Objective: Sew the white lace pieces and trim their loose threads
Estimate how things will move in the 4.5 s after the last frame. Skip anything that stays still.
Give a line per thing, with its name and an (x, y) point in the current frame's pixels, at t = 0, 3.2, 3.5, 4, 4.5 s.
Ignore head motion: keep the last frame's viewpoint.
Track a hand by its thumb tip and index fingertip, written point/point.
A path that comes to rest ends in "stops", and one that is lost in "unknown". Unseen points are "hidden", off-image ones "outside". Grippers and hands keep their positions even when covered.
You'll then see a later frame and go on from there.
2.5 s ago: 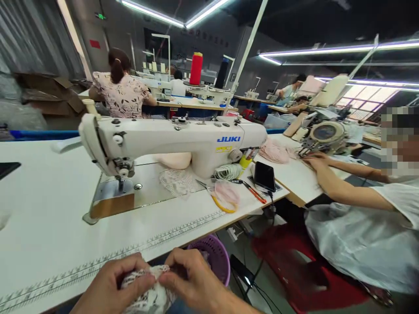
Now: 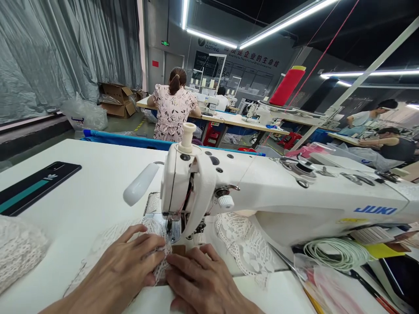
white lace piece: (121, 249) (142, 222) (130, 227) (129, 223) (126, 223)
white lace piece: (244, 244) (229, 231) (219, 243) stops
left hand: (169, 264)/(169, 260) (168, 254)/(169, 253) (168, 254)/(168, 251) stops
right hand: (167, 312)/(168, 275) (203, 243)/(204, 250) (180, 260)/(175, 255) (175, 260)/(171, 246) (176, 259)/(172, 245)

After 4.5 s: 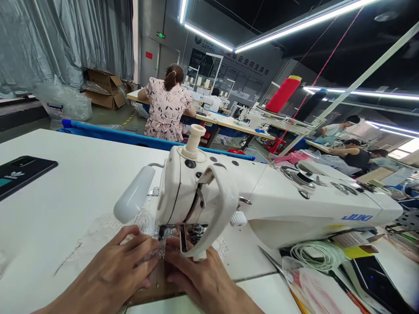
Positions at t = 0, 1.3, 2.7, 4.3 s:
right hand: (169, 271)/(165, 255) (169, 270)/(165, 255) (167, 272)/(166, 251) (162, 289)/(162, 254)

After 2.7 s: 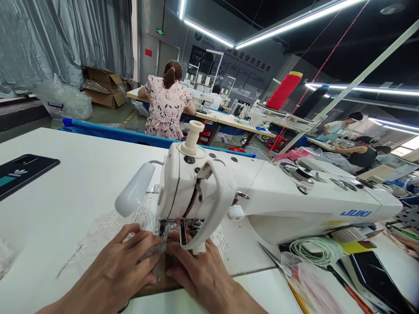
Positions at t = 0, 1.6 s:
right hand: (168, 265)/(167, 246) (163, 281)/(162, 248)

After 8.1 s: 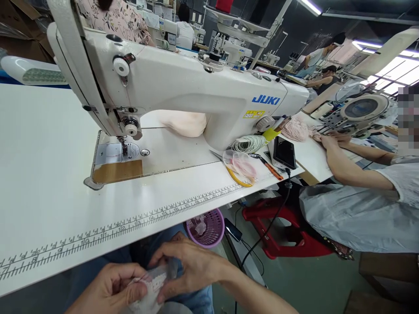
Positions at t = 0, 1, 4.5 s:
white lace piece: (145, 290) (141, 292) outside
white lace piece: (158, 281) (156, 287) outside
left hand: (151, 280)/(148, 295) (146, 300)/(141, 300) outside
right hand: (156, 308)/(151, 268) (160, 302)/(162, 291) outside/(197, 307)

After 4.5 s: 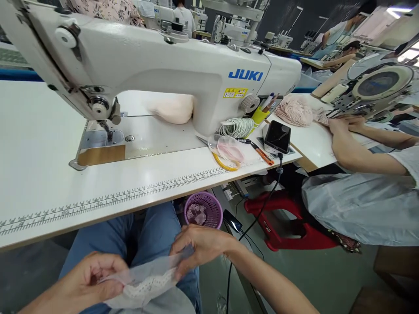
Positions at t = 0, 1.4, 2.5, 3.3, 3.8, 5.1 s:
white lace piece: (136, 286) (123, 271) (126, 263) (124, 264) (126, 262) (122, 267)
white lace piece: (160, 278) (135, 268) (138, 261) (136, 260) (139, 258) (136, 263)
left hand: (125, 283)/(126, 289) (128, 268)/(129, 272) (133, 261)/(133, 276) (125, 259)/(129, 274) (120, 252)/(123, 270) (126, 269)/(129, 267)
right hand: (174, 283)/(167, 273) (128, 276)/(142, 271) (128, 268)/(147, 263) (126, 285)/(142, 265) (134, 279)/(144, 261) (127, 277)/(139, 269)

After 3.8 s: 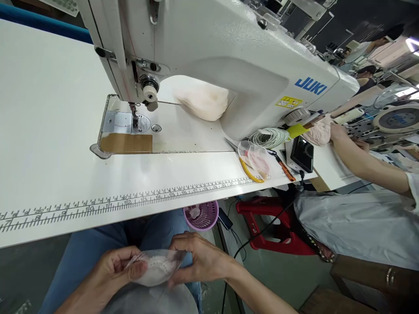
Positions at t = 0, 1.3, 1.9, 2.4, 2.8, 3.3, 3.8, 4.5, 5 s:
white lace piece: (151, 269) (147, 273) (148, 273) (147, 277) (149, 276) (150, 276) (149, 276) (149, 275) (144, 277)
white lace piece: (164, 265) (161, 270) (162, 270) (157, 273) (159, 272) (159, 272) (159, 271) (158, 271) (156, 274)
left hand: (146, 258)/(144, 274) (151, 276)/(151, 271) (149, 275)/(144, 281) (149, 270)/(148, 281) (149, 270)/(151, 281) (152, 267)/(153, 280) (150, 267)/(151, 278) (149, 270)/(150, 280) (148, 266)/(149, 277)
right hand: (165, 291)/(169, 269) (158, 289)/(163, 275) (157, 287)/(166, 277) (153, 295)/(162, 278) (153, 293)/(164, 277) (154, 293)/(166, 275) (155, 289)/(165, 275) (157, 288)/(163, 278) (161, 297)/(165, 279)

